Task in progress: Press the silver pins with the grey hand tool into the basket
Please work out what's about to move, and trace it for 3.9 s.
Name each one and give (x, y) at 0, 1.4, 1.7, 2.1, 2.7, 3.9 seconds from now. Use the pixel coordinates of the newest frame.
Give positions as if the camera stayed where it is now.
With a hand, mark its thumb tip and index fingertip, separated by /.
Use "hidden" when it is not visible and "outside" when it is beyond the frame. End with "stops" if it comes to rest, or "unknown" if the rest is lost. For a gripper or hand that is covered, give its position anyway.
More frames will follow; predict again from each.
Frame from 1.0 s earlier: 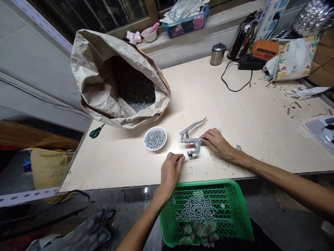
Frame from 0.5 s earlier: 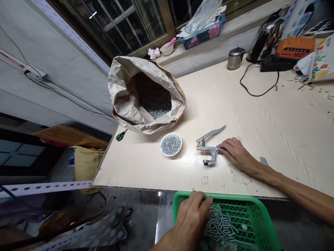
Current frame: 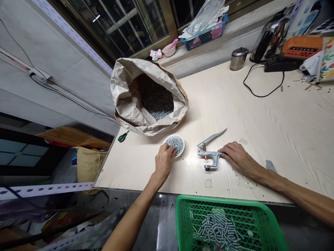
grey hand press pliers: (211, 153) (210, 158) (209, 158) (210, 158) (211, 161) (218, 159)
left hand: (175, 150)/(176, 149) (208, 165)/(203, 170) (209, 165)/(203, 171) (210, 167)/(203, 174) (214, 171)/(204, 178) (219, 164)/(217, 148)
right hand: (222, 155)/(219, 153) (221, 157)/(217, 158) (221, 157)/(217, 158) (222, 156)/(218, 159) (219, 161)/(214, 155) (224, 164)/(219, 150)

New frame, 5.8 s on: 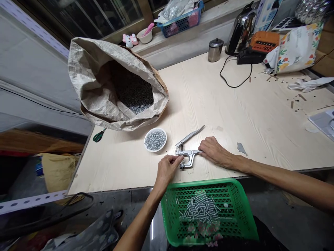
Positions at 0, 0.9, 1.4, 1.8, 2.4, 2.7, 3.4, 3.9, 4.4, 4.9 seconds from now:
grey hand press pliers: (188, 151) (188, 152) (188, 152) (188, 153) (189, 153) (189, 153) (188, 153) (188, 156) (189, 158) (195, 155)
silver pin: hidden hidden hidden hidden (181, 160) (183, 162) (183, 163) (183, 167) (184, 170) hidden
left hand: (182, 156)/(181, 161) (158, 146)/(161, 144) (153, 140)/(156, 140) (164, 161)/(170, 159) (182, 158)/(180, 162) (186, 159)/(182, 163) (188, 162)/(183, 165) (188, 166)/(183, 169) (190, 169)/(183, 173) (196, 162)/(196, 148)
right hand: (199, 152)/(200, 153) (199, 152)/(200, 154) (198, 151)/(200, 153) (199, 152)/(200, 154) (198, 150)/(199, 154) (199, 150)/(199, 154) (200, 150)/(199, 154) (199, 152)/(199, 156) (204, 162)/(192, 139) (204, 159)/(198, 146)

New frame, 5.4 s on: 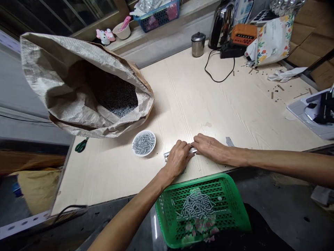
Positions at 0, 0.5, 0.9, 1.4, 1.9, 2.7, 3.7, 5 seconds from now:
grey hand press pliers: (190, 150) (176, 156) (175, 153) (181, 135) (178, 139) (177, 145) (176, 151) (184, 148)
silver pin: hidden hidden hidden hidden hidden (168, 153) (173, 162) hidden
left hand: (194, 152)/(192, 150) (169, 156)/(170, 149) (156, 165)/(159, 167) (174, 162)/(175, 160) (152, 157)/(155, 152) (165, 151)/(166, 155) (174, 161)/(169, 167) (186, 153)/(183, 136)
right hand: (195, 148)/(195, 150) (191, 156)/(188, 151) (187, 150)/(189, 153) (192, 137)/(194, 139) (190, 140)/(192, 142) (189, 142)/(189, 146) (188, 144)/(189, 148) (192, 153)/(186, 141)

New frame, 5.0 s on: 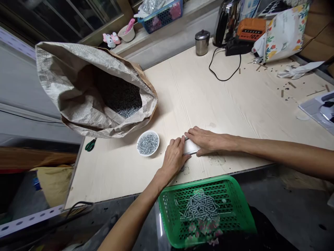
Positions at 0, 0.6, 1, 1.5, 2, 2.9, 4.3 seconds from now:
grey hand press pliers: (188, 149) (189, 146) (178, 155) (178, 152) (180, 141) (180, 143) (180, 146)
silver pin: hidden hidden hidden hidden hidden (139, 143) (175, 155)
left hand: (189, 153)/(187, 137) (192, 147)/(189, 147) (163, 160)/(165, 161) (168, 166)/(170, 166) (181, 183)/(186, 182) (146, 140)/(147, 140) (177, 154)/(175, 156)
right hand: (196, 153)/(189, 141) (194, 142)/(194, 144) (190, 151)/(190, 151) (190, 148)/(190, 150) (193, 140)/(192, 142) (191, 141)/(191, 143) (192, 143)/(191, 145)

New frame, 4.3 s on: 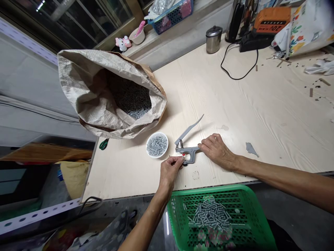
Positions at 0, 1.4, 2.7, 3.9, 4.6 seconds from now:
grey hand press pliers: (189, 149) (186, 150) (190, 154) (192, 153) (192, 157)
silver pin: (184, 158) (184, 161) (185, 165) (183, 161) (186, 167)
left hand: (186, 157)/(184, 159) (189, 159)/(186, 163) (184, 164)/(184, 168) (184, 157)/(183, 161) (187, 165)/(184, 171)
right hand: (203, 146)/(200, 148) (185, 128)/(185, 131) (198, 128)/(197, 134) (206, 154)/(207, 158) (209, 152)/(206, 158)

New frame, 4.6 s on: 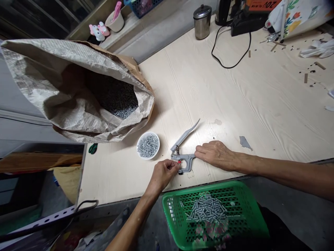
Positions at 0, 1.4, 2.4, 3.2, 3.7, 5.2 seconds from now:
grey hand press pliers: (185, 155) (192, 157) (196, 149) (183, 157) (187, 133) (187, 139)
left hand: (180, 165)/(179, 170) (196, 160)/(196, 141) (203, 149)/(196, 152) (163, 167)/(166, 170) (180, 165)/(182, 162) (175, 164)/(178, 162)
right hand: (203, 150)/(200, 156) (204, 160)/(190, 141) (199, 147)/(204, 148) (192, 159)/(197, 159) (197, 140)/(202, 140) (195, 141)/(200, 142)

